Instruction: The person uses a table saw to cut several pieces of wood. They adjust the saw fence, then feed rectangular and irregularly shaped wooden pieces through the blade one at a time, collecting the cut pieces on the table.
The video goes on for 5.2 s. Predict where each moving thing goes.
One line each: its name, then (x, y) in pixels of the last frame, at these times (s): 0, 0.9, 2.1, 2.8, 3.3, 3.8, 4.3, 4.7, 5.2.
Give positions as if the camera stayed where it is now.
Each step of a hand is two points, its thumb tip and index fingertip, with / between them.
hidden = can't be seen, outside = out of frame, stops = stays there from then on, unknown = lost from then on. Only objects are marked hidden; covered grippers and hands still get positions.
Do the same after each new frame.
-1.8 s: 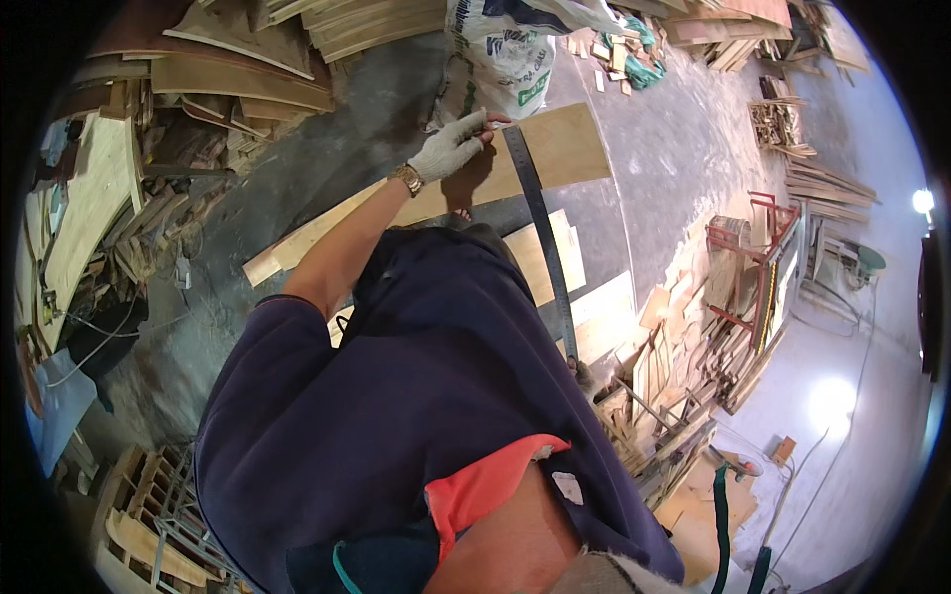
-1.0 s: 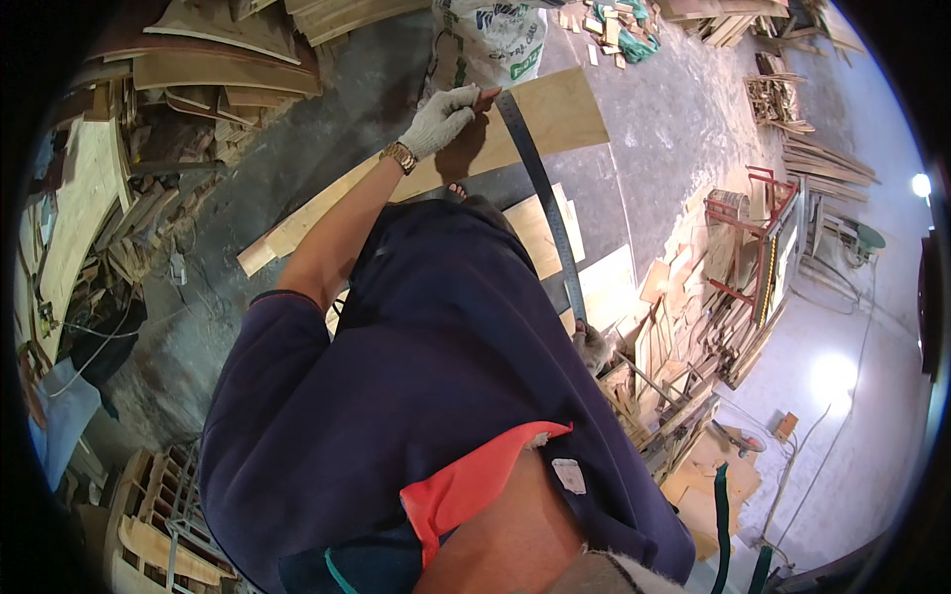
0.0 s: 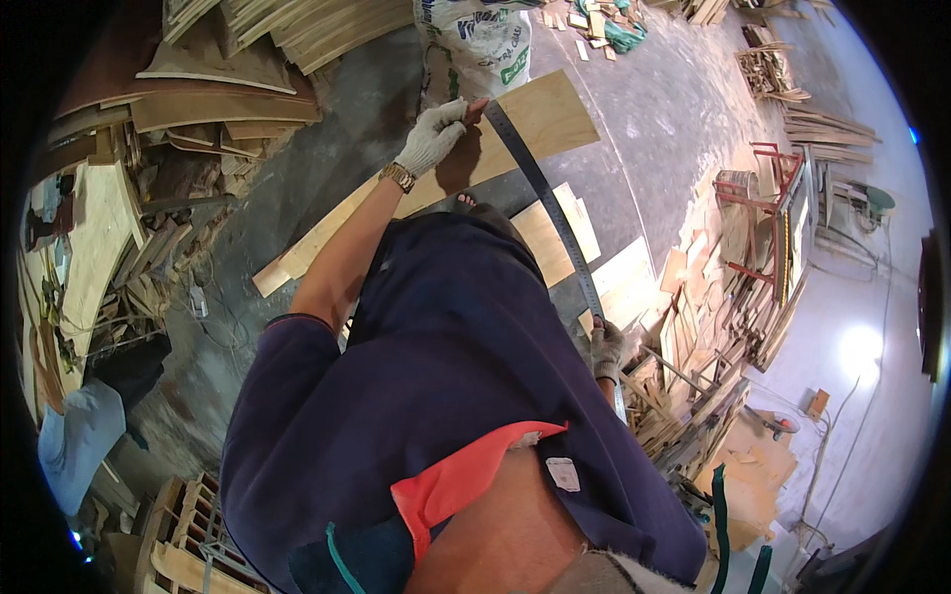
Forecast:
long steel ruler: (559, 217) (519, 299) (565, 475) (612, 506) hidden hidden hidden hidden hidden
left hand: (451, 130)/(470, 120) (437, 141)/(431, 114) (517, 178)/(510, 174) (540, 189)/(537, 178) (538, 174)/(527, 163) (624, 150)/(615, 142) (658, 135)/(646, 129) (664, 132)/(655, 133) (739, 83)/(731, 81)
right hand: (595, 319)/(595, 324) (525, 341)/(520, 352) (558, 466)/(556, 462) (602, 495)/(597, 489) (579, 386)/(577, 379) (617, 319)/(611, 320) (686, 253)/(678, 255) (756, 176)/(752, 176) (730, 182)/(727, 186)

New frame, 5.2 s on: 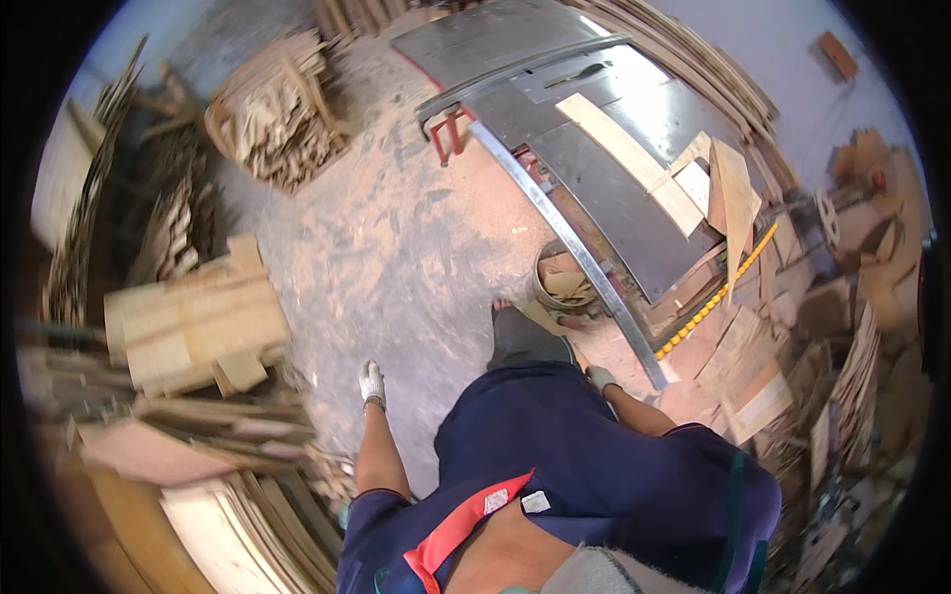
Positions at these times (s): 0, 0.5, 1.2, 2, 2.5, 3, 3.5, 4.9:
metal saw fence bar: (513, 68) (513, 68) (513, 68) (535, 67) (534, 66) (536, 65) (526, 69) (508, 76)
left hand: (371, 359)/(372, 360) (426, 176)/(422, 170) (486, 92)/(491, 81) (553, 91)/(561, 71) (550, 91)/(559, 72) (548, 91)/(558, 71) (549, 92)/(556, 70) (533, 92)/(534, 70)
right hand: (580, 380)/(587, 379) (534, 291)/(536, 300) (450, 238)/(461, 248) (441, 129)/(477, 125) (442, 124)/(477, 122) (443, 123)/(476, 119) stops

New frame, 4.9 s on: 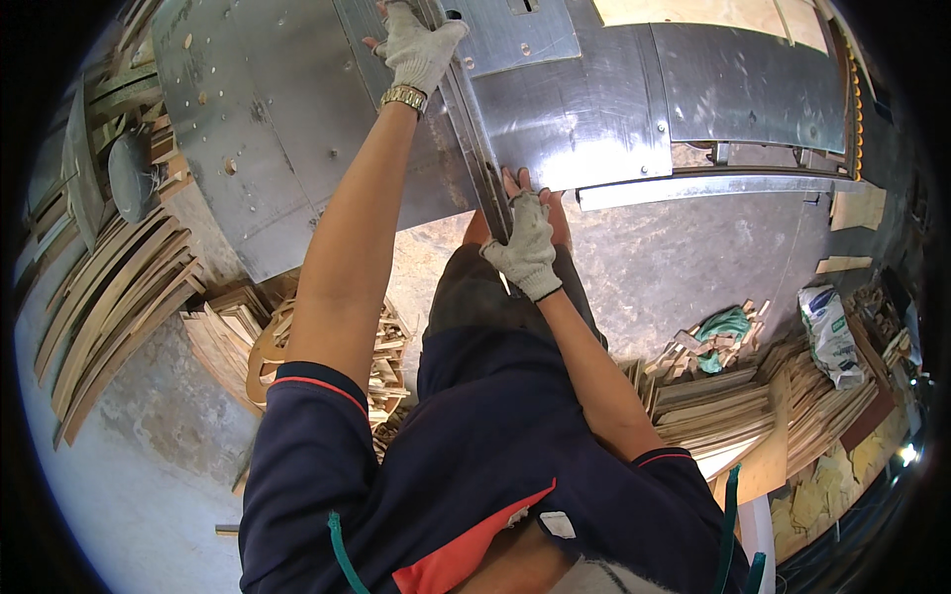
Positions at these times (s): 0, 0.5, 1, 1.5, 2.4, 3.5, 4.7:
metal saw fence bar: (450, 74) (450, 78) (454, 83) (456, 83) (425, 2) outside outside
left hand: (447, 18)/(375, 2) (450, 23)/(376, 2) (452, 22)/outside (450, 22)/outside (457, 39)/(415, 14) (465, 48)/(408, 12) (465, 35)/outside
right hand: (497, 230)/(507, 173) (496, 234)/(507, 175) (489, 185)/(515, 138) (473, 156)/(495, 105) (480, 217)/(504, 150) (484, 226)/(509, 158) (487, 215)/(505, 146)

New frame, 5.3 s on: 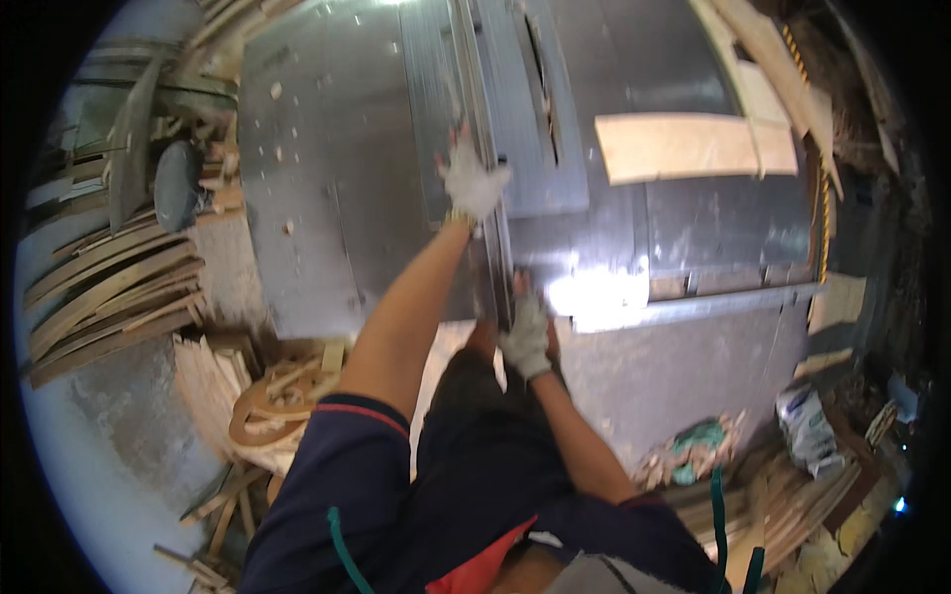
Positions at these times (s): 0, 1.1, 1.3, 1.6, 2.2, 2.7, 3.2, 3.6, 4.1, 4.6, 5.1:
metal saw fence bar: (481, 148) (493, 211) (493, 212) (494, 212) (494, 212) (495, 211) (493, 216) (493, 209) (491, 216) (479, 124) (478, 120)
left hand: (504, 172)/(460, 123) (495, 160)/(446, 122) (492, 160)/(443, 122) (491, 158)/(441, 122) (493, 156)/(443, 121) (492, 158)/(443, 122) (494, 159)/(455, 123) (496, 162)/(458, 121) (498, 166)/(456, 123) (497, 175)/(469, 142) (499, 177)/(468, 142)
right hand: (497, 326)/(520, 276) (493, 328)/(517, 277) (492, 328)/(517, 277) (491, 329)/(515, 277) (490, 331)/(515, 277) (491, 330)/(514, 280) (511, 337)/(503, 340) (503, 314)/(487, 316) (520, 323)/(518, 327) (525, 323)/(524, 317) (524, 324)/(524, 319)

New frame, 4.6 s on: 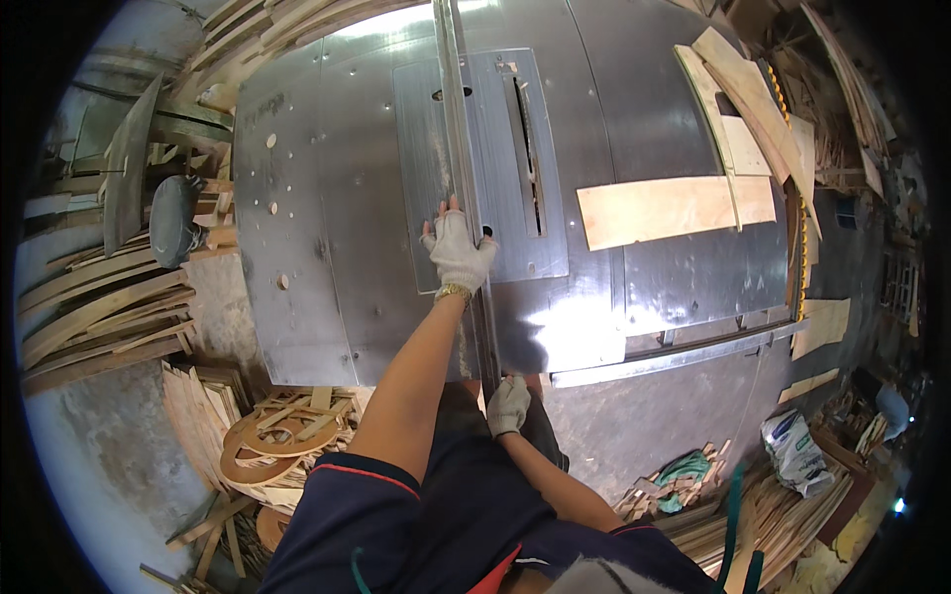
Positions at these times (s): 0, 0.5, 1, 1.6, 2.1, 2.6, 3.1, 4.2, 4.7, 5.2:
metal saw fence bar: (467, 193) (466, 189) (467, 199) (474, 282) (475, 281) (471, 282) (465, 244) stops
left hand: (483, 238)/(456, 206) (485, 240)/(455, 205) (485, 236)/(448, 197) (481, 221)/(446, 184) (479, 222)/(443, 185) (483, 227)/(449, 194) (419, 319)/(404, 285) (413, 325)/(398, 290) (413, 325)/(397, 290) (417, 319)/(404, 286)
right hand: (508, 376)/(507, 370) (507, 377)/(508, 372) (506, 374)/(507, 372) (505, 373)/(504, 369) (529, 381)/(525, 386) (511, 381)/(511, 376) (526, 331)/(518, 325) (514, 325)/(506, 317) (505, 319)/(497, 311) (609, 373)/(606, 371)

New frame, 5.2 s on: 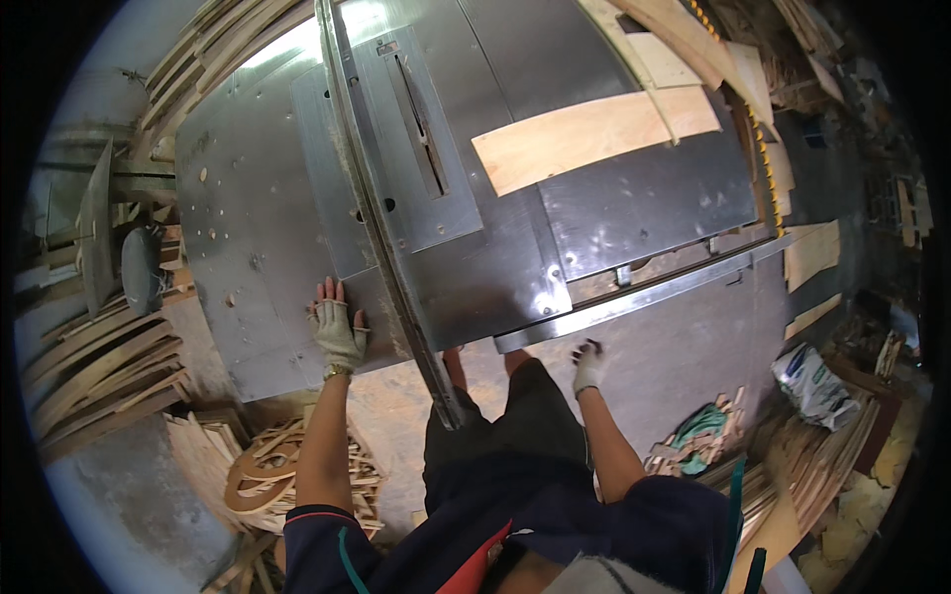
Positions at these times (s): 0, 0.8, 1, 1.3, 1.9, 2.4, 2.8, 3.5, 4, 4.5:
rectangular plywood board: (597, 131) (597, 131) (606, 133) (603, 136) (661, 220) (604, 322) (481, 320) (456, 278) (459, 282) (446, 261)
left hand: (358, 312)/(337, 281) (335, 304)/(308, 293) (359, 346)/(331, 336) (432, 465)/(406, 459) (444, 435)/(447, 444) (566, 446)/(544, 412) (540, 439)/(524, 409) (503, 391)/(490, 367) (503, 389)/(488, 368) (488, 362)/(477, 340)
right hand: (582, 336)/(579, 334) (574, 218)/(587, 189) (554, 184)/(568, 162) (524, 162)/(527, 134) (651, 297)/(654, 300) (618, 404)/(616, 396) (531, 397)/(541, 379) (501, 371)/(511, 360) (502, 372)/(511, 358) (510, 381)/(497, 354)

